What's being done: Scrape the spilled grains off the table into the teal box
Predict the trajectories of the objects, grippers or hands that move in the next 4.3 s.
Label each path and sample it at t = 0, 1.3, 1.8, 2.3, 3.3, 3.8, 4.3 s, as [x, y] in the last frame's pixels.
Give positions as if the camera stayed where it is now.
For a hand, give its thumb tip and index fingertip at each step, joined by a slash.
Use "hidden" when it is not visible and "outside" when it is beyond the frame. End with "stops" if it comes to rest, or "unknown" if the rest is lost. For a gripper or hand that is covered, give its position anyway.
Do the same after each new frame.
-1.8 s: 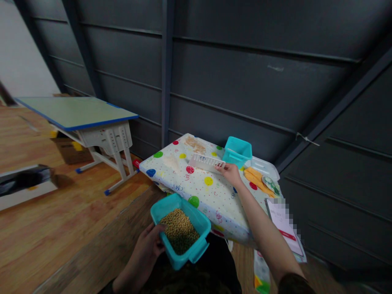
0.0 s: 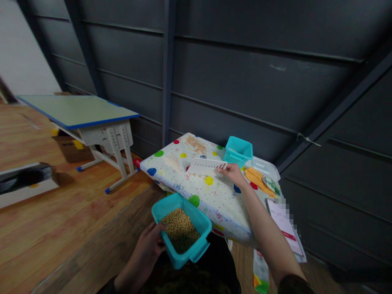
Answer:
white slotted plastic scraper: [207, 167] [208, 169] [207, 172] [208, 173] [215, 185] [215, 190] [221, 198]
left hand: [168, 224]/[163, 225] [169, 225]/[165, 224] [169, 224]/[165, 225] [170, 224]/[165, 225] [173, 225]/[168, 223] [175, 224]/[171, 222] [175, 225]/[172, 221]
right hand: [215, 169]/[219, 173] [216, 171]/[221, 174] [216, 174]/[218, 174] [217, 177]/[219, 178] [223, 190]/[226, 197] [223, 197]/[227, 206] [230, 206]/[239, 221]

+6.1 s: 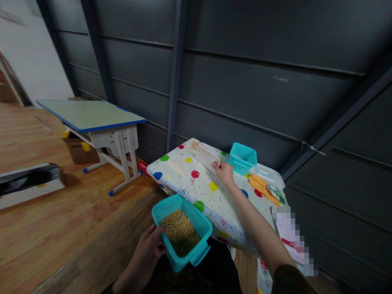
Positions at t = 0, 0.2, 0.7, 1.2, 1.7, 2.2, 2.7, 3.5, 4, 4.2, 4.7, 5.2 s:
white slotted plastic scraper: [205, 156] [205, 156] [203, 159] [204, 157] [205, 164] [206, 167] [206, 171] [204, 174] [208, 177] [210, 176] [210, 180] [212, 185]

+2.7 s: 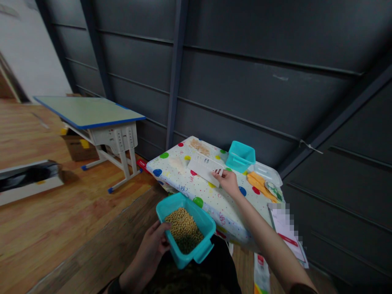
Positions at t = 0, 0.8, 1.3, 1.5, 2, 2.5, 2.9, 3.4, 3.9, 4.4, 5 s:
white slotted plastic scraper: [206, 168] [203, 171] [208, 174] [209, 174] [209, 177] [211, 182] [212, 185] [213, 190] [230, 172] [213, 163] [191, 160]
right hand: [211, 170]/[218, 179] [209, 175]/[212, 180] [215, 178]/[217, 181] [216, 178]/[218, 182] [217, 182]/[221, 187] [220, 186]/[224, 191] [221, 189]/[228, 196] [222, 196]/[230, 203] [233, 176]/[236, 188] [218, 173]/[218, 178] [197, 168]/[197, 171]

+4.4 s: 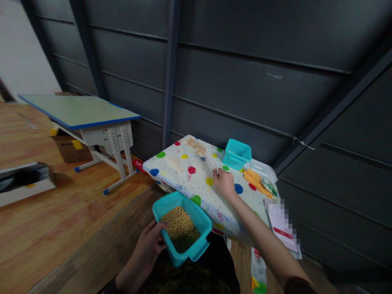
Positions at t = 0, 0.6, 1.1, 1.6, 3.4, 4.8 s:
white slotted plastic scraper: [210, 162] [188, 159] [202, 157] [186, 154] [202, 154] [193, 153]
right hand: [215, 172]/[215, 176] [194, 167]/[194, 170] [207, 165]/[208, 169] [194, 164]/[194, 167] [205, 158]/[204, 164] [193, 160]/[196, 148]

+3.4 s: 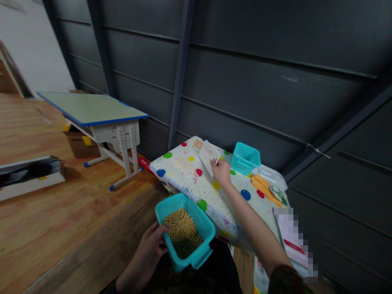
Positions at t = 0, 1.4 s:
white slotted plastic scraper: [209, 156] [201, 155]
right hand: [212, 161]/[211, 167] [200, 162]/[203, 150]

